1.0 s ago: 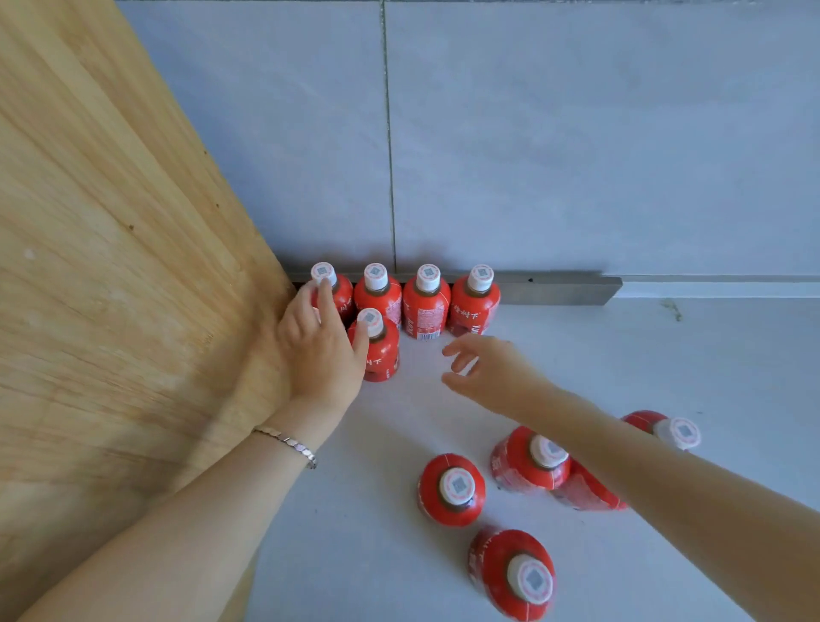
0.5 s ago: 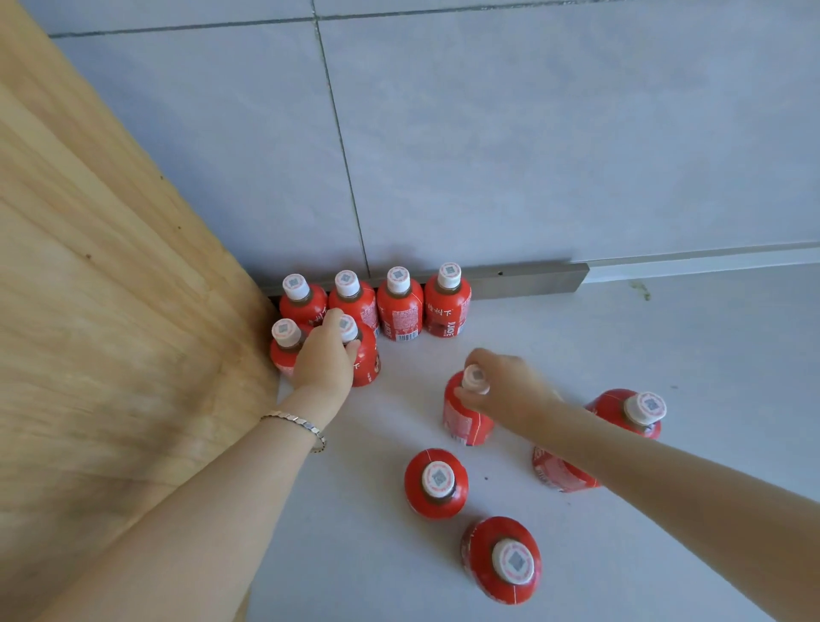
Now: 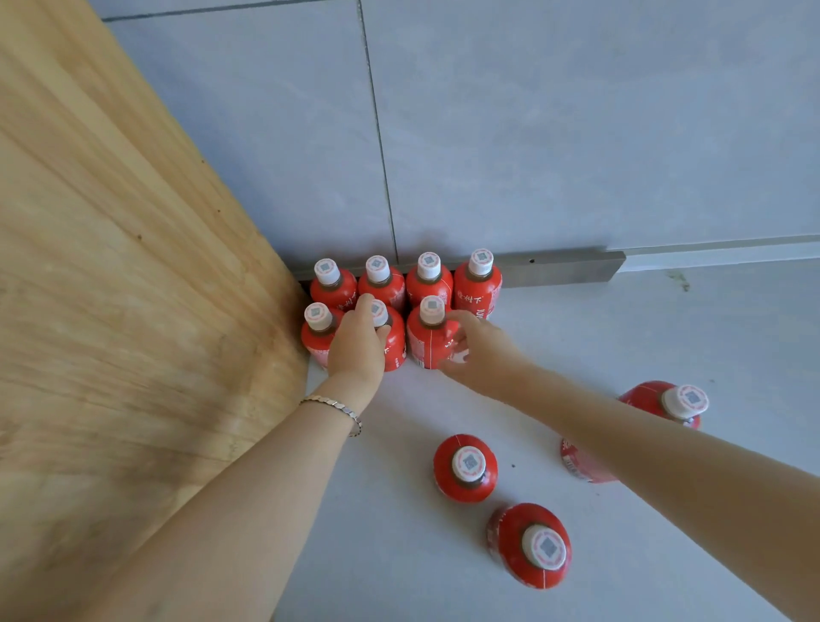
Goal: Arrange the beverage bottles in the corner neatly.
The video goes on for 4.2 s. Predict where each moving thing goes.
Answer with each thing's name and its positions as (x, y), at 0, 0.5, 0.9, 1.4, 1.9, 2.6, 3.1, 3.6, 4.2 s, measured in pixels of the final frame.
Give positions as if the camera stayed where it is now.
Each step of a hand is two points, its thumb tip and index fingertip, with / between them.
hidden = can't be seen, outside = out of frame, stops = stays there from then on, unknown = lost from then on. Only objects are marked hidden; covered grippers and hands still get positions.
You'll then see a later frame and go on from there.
red bottle with white cap: (465, 468) (466, 465) (488, 412) (483, 331) stops
red bottle with white cap: (529, 544) (529, 544) (529, 544) (529, 544) (529, 544) (362, 387) (350, 377) stops
red bottle with white cap: (592, 457) (592, 457) (592, 457) (592, 457) (622, 459) (423, 390) (405, 377) (424, 394) (418, 382)
red bottle with white cap: (661, 409) (661, 409) (661, 409) (661, 409) (661, 409) (661, 409) (661, 409) (661, 409) (481, 399)
left hand: (381, 324)/(376, 310) (422, 318)/(410, 288) (439, 319)/(432, 296) (441, 316)/(433, 294) (572, 516)/(522, 497) (371, 373)/(350, 375) (375, 384)/(349, 354) (431, 361)/(425, 329) (418, 361)/(412, 337)
right hand: (434, 353)/(437, 321) (468, 484)/(461, 433) (480, 391)/(486, 368) (490, 330)/(491, 305) (614, 460)/(609, 418) (412, 382)/(419, 356) (387, 388)/(411, 342) (642, 392)/(627, 361) (483, 381)/(487, 364)

